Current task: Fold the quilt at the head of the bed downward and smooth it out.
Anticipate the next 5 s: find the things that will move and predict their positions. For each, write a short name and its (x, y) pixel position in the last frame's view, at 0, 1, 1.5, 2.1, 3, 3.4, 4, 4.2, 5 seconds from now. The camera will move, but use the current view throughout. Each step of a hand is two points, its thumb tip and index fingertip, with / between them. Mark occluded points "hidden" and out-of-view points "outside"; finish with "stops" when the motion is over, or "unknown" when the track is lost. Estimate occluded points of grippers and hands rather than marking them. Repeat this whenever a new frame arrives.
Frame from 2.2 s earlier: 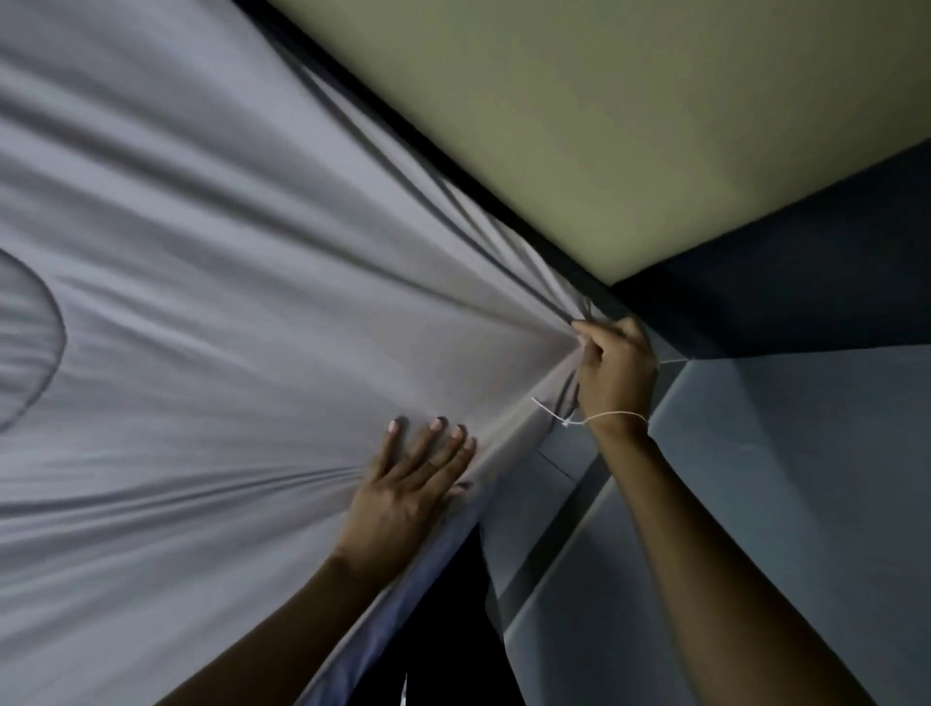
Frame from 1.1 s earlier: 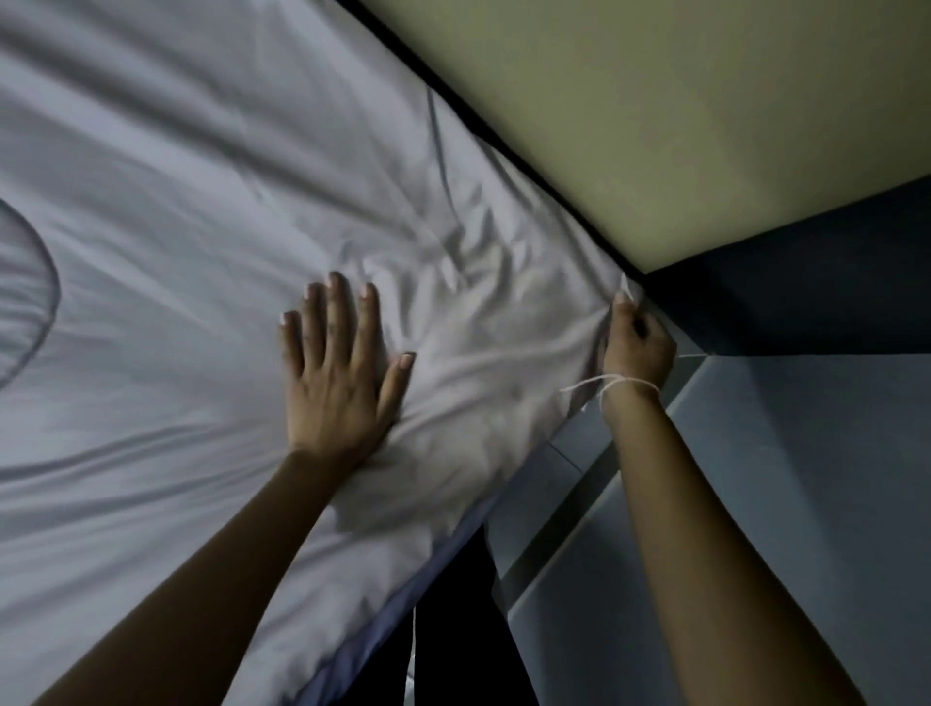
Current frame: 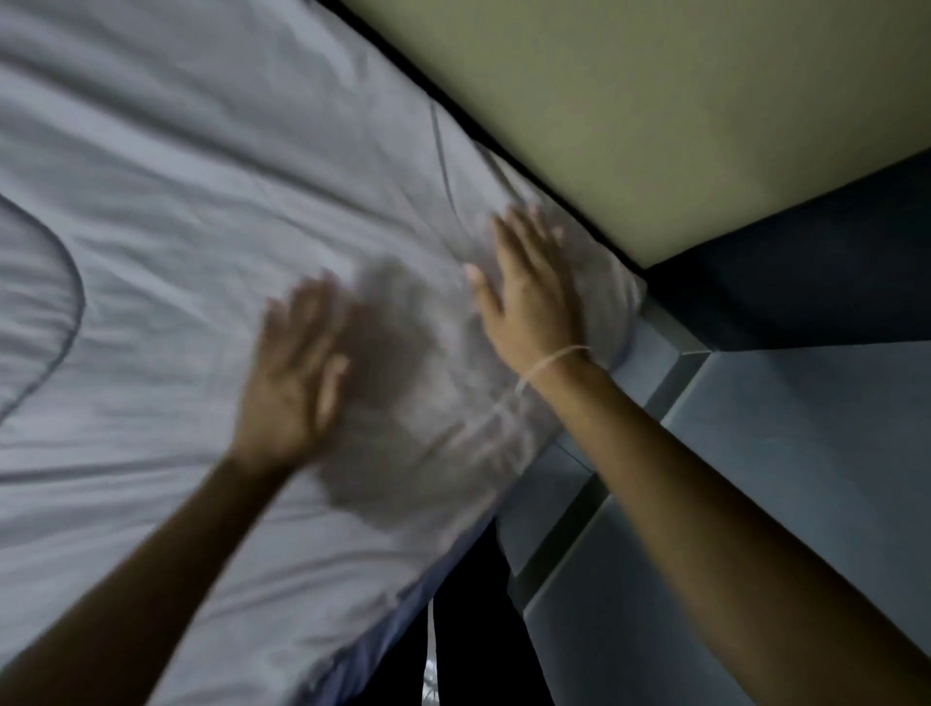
gray quilt: (233, 277) (214, 344) (122, 353) outside stops
left hand: (340, 348)/(348, 293) (510, 490)/(516, 428) (364, 443)/(323, 387) outside unknown
right hand: (476, 263)/(498, 220) (559, 322)/(586, 274) (467, 369)/(496, 315) (206, 578)/(261, 424) outside outside unknown

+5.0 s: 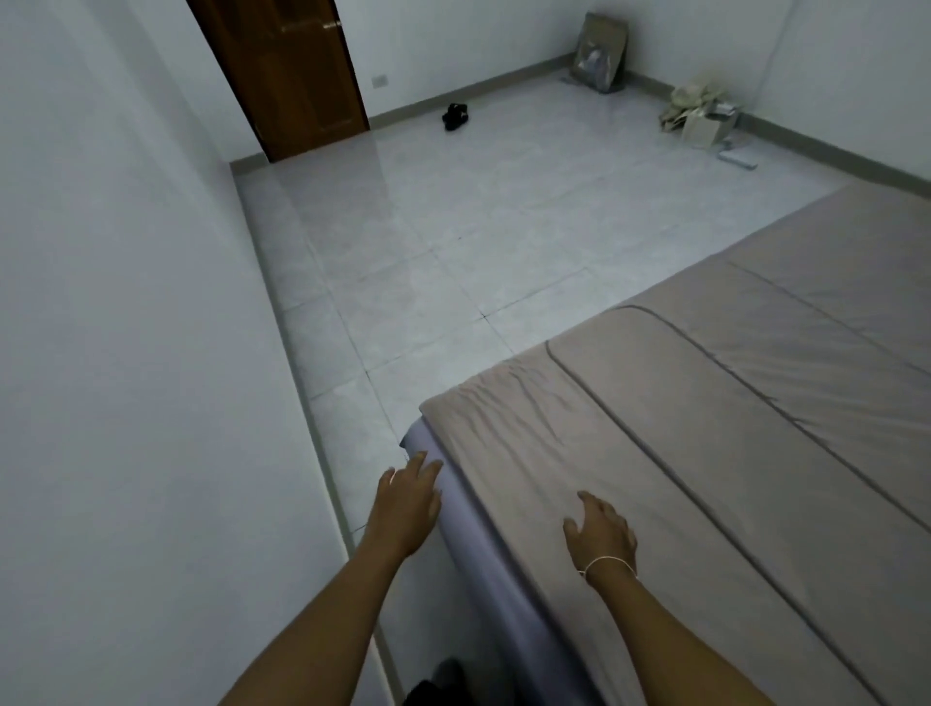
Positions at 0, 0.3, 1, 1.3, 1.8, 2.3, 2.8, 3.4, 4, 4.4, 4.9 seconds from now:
gray quilt: (742, 451) (742, 451) (742, 451) (742, 451) (742, 451) (627, 408) (581, 411) (566, 426) (558, 418) (568, 434) (551, 414)
left hand: (435, 488)/(435, 460) (393, 404)/(395, 385) (425, 286)/(435, 272) (431, 262)/(446, 251) (467, 298)/(486, 299) (463, 399)/(489, 413) (462, 402)/(471, 415) (416, 422)/(438, 436) (499, 403)/(519, 413) (542, 397)/(568, 398) (519, 395)/(545, 399)
right hand: (568, 519)/(581, 495) (521, 433)/(538, 419) (496, 341)/(520, 341) (492, 323)/(515, 330) (471, 364)/(489, 385) (498, 445)/(515, 456) (476, 472)/(492, 475) (465, 493)/(474, 502) (508, 455)/(518, 478) (442, 479)/(424, 515) (450, 427)/(455, 452)

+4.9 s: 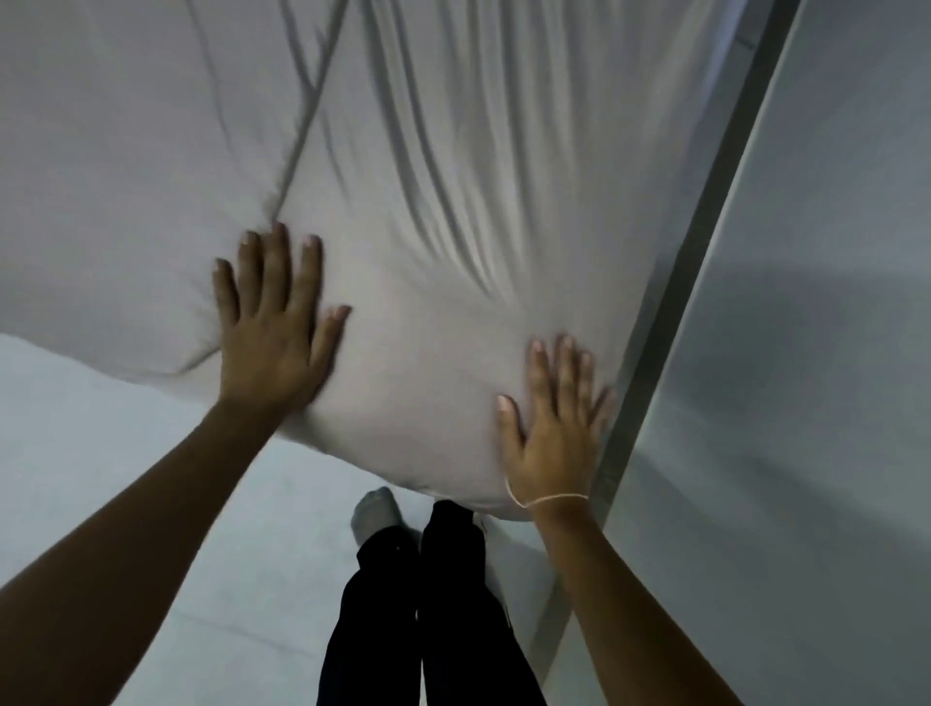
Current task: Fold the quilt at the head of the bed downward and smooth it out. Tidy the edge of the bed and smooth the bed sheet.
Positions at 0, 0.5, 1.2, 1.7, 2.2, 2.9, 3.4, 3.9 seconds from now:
gray quilt: (349, 189) (336, 184) (271, 189) outside stops
left hand: (341, 304)/(310, 241) (321, 286)/(303, 220) (398, 416)/(366, 363) outside unknown
right hand: (509, 397)/(546, 348) (448, 254)/(491, 204) (549, 375)/(596, 337) (220, 355)/(291, 250) unknown

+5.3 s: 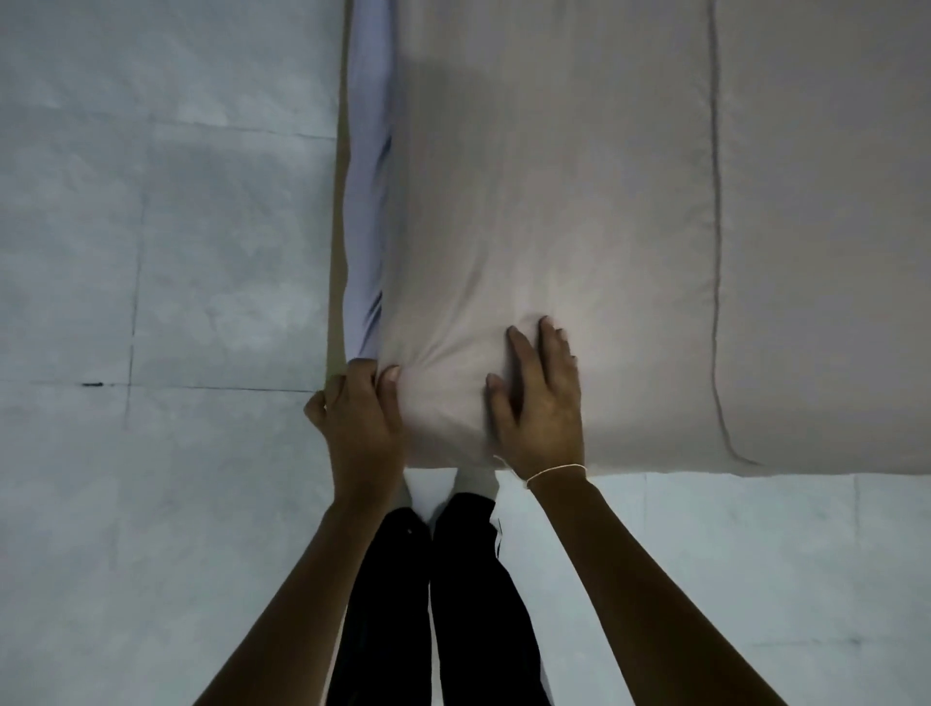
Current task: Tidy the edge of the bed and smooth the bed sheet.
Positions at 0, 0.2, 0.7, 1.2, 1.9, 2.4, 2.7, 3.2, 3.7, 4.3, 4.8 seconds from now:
gray quilt: (655, 226) (639, 231) (616, 275) (638, 261) (622, 284) (686, 206) outside stops
left hand: (381, 371)/(380, 381) (380, 372)/(371, 387) (460, 279)/(454, 227) (396, 455)/(367, 399) (425, 327)/(404, 277) (453, 366)/(436, 316) (417, 298)/(365, 218) outside unknown
right hand: (495, 373)/(515, 328) (483, 380)/(502, 338) (508, 301)/(531, 252) (502, 432)/(511, 380) (512, 373)/(539, 322) (538, 376)/(554, 336) (570, 321)/(594, 274) outside unknown

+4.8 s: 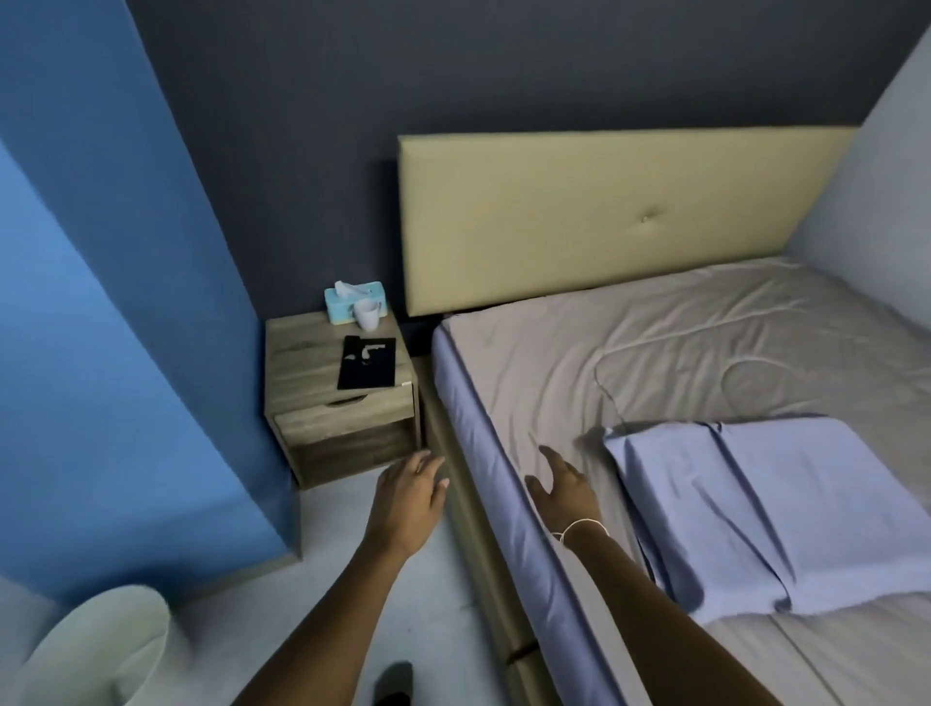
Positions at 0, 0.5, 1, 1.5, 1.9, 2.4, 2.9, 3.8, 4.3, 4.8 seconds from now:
gray quilt: (698, 393) (698, 393) (698, 393) (698, 393) (561, 342) (552, 335) (529, 342) (530, 345) (525, 335) (539, 347)
left hand: (442, 478)/(439, 456) (436, 360)/(438, 352) (444, 308)/(446, 306) (456, 326)/(461, 323) (464, 332)/(473, 323) (459, 328)/(464, 321) (448, 333)/(451, 325) (427, 306)/(432, 300) (476, 331)/(483, 321) (458, 331)/(461, 320)
right hand: (529, 482)/(543, 452) (506, 381)/(520, 373) (488, 330)/(501, 330) (479, 332)/(490, 332) (468, 353)/(476, 349) (452, 343)/(459, 339) (538, 360)/(557, 359) (435, 337)/(441, 327) (510, 352)/(525, 346) (445, 366)/(448, 359)

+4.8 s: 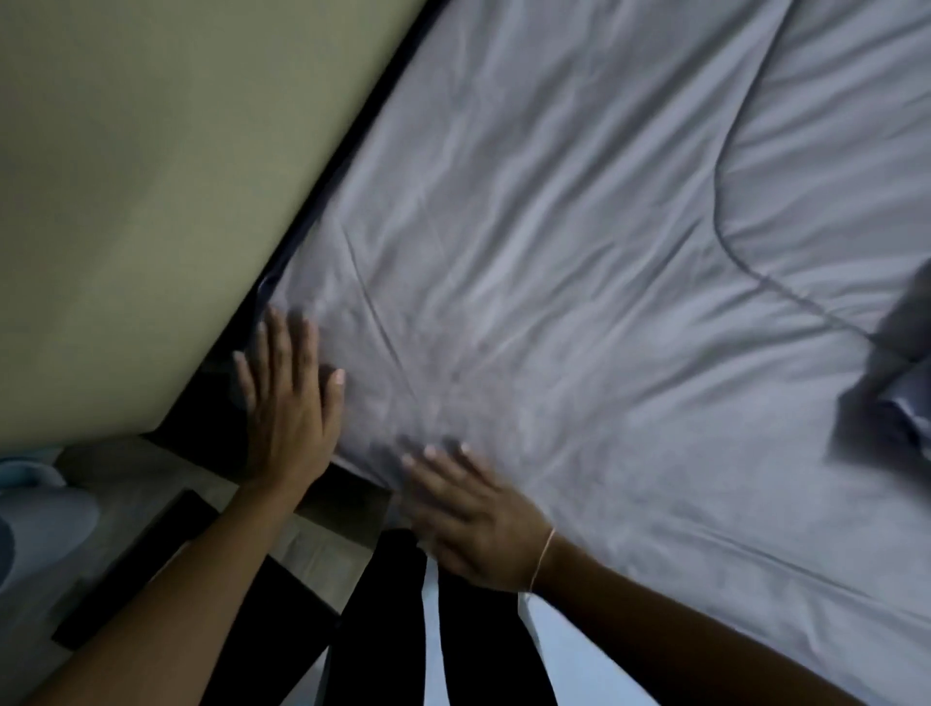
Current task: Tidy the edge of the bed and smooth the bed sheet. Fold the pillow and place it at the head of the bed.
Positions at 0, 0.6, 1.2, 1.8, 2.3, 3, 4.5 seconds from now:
gray quilt: (611, 277) (578, 258) (587, 311) (863, 179) stops
lavender pillow: (911, 408) (911, 408) (911, 408) (911, 408) (911, 408) (911, 408) outside
left hand: (338, 368)/(304, 317) (389, 291)/(368, 241) (355, 409)/(309, 357) (382, 496)/(354, 434) (650, 546)/(665, 377) outside outside
right hand: (428, 525)/(406, 485) (552, 335)/(584, 280) (449, 501)/(441, 450) (468, 572)/(471, 504) outside outside outside

